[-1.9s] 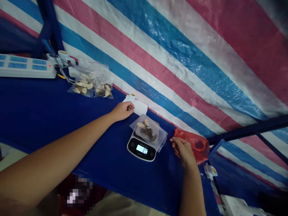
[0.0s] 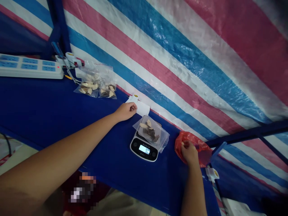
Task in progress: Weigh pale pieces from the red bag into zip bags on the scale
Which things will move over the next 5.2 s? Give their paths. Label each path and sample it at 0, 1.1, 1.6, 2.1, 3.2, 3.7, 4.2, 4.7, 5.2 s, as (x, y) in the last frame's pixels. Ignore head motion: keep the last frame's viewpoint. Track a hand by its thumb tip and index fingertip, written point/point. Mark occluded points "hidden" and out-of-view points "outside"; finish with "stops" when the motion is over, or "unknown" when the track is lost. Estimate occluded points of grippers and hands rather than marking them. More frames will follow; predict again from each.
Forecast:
left hand: (136, 111)/(136, 110) (136, 111)/(136, 110) (136, 111)/(136, 110) (136, 111)/(136, 110) (144, 110)/(140, 115) (132, 98)/(131, 104) stops
right hand: (182, 144)/(182, 142) (186, 146)/(186, 149) (188, 147)/(187, 152) unknown

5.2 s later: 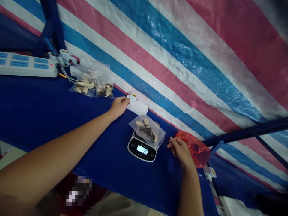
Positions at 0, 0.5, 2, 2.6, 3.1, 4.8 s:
red plastic bag: (194, 149) (194, 149) (190, 149) (192, 150) (194, 150) (186, 138)
zip bag with pale and dark pieces: (148, 131) (148, 130) (114, 86) stops
clear zip bag: (93, 75) (93, 75) (93, 75) (93, 75) (93, 75) (87, 69)
left hand: (130, 99)/(129, 104) (129, 99)/(129, 104) (131, 100)/(129, 104) (134, 103)/(123, 107) (133, 104)/(124, 108) (131, 111)/(134, 111)
right hand: (170, 137)/(170, 143) (163, 135)/(160, 134) (179, 131)/(180, 138) (177, 134)/(185, 144) (182, 131)/(183, 141) (101, 60)/(98, 61)

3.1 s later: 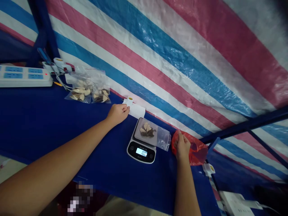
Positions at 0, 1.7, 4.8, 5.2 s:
red plastic bag: (191, 148) (183, 139) stops
clear zip bag: (89, 81) (82, 77) (142, 173) (162, 170)
left hand: (129, 108)/(121, 112) (128, 114)/(131, 114) (160, 179)/(157, 172) (171, 160)/(169, 160)
right hand: (179, 131)/(181, 141) (96, 67)/(93, 69) (170, 180)/(180, 184) (165, 183)/(168, 165)

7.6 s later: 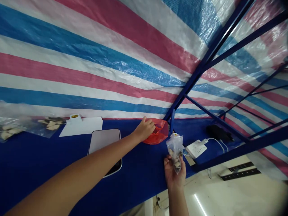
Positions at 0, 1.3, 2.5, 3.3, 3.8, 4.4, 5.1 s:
red plastic bag: (156, 131) (140, 149) (137, 146) (140, 147) stops
clear zip bag: (176, 152) (144, 140) (147, 133) (146, 158) outside outside outside
left hand: (152, 129)/(153, 130) (130, 134)/(131, 136) (127, 125)/(127, 129) (122, 152)/(126, 133) outside outside outside
right hand: (180, 156)/(177, 154) (139, 139)/(141, 131) (149, 126)/(149, 127) (164, 153)/(164, 151) (11, 192)/(20, 194) outside outside

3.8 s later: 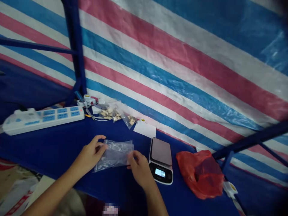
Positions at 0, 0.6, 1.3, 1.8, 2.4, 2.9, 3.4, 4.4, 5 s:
zip bag with pale and dark pieces: (129, 119) (129, 119) (129, 119) (129, 119) (129, 119) (129, 119) (129, 119) (176, 167) (192, 189)
clear zip bag: (114, 155) (105, 153) (102, 153) (107, 153) (110, 149) (115, 140) stops
left hand: (108, 144)/(106, 139) (99, 143)/(100, 142) (98, 143)/(98, 140) (101, 147)/(102, 138) (102, 157)/(107, 136) (112, 147)/(105, 130) (112, 133)/(108, 125) (174, 163)/(173, 164) (182, 201)/(179, 190)
right hand: (129, 154)/(126, 157) (90, 158)/(103, 141) (107, 150)/(113, 137) (130, 155)/(134, 144) (181, 189)/(184, 185) (179, 187)/(183, 182) (178, 186)/(182, 181) (182, 204)/(170, 185) (190, 199)/(184, 191)

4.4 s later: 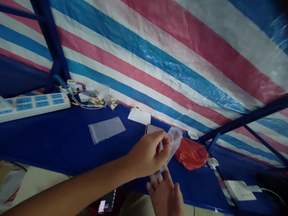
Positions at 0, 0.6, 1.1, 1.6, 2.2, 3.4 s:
zip bag with pale and dark pieces: (169, 149) (182, 166) (192, 165) (190, 163) (221, 185) (227, 169)
left hand: (168, 146)/(167, 147) (174, 177)/(171, 169) (166, 153)/(149, 154) (175, 197)/(173, 200) (175, 186)/(178, 193) (188, 140)/(196, 140)
right hand: (173, 179)/(163, 164) (180, 174)/(175, 168) (188, 170)/(185, 167) (185, 167)/(182, 163) (207, 183)/(208, 180) (250, 186)/(246, 183)

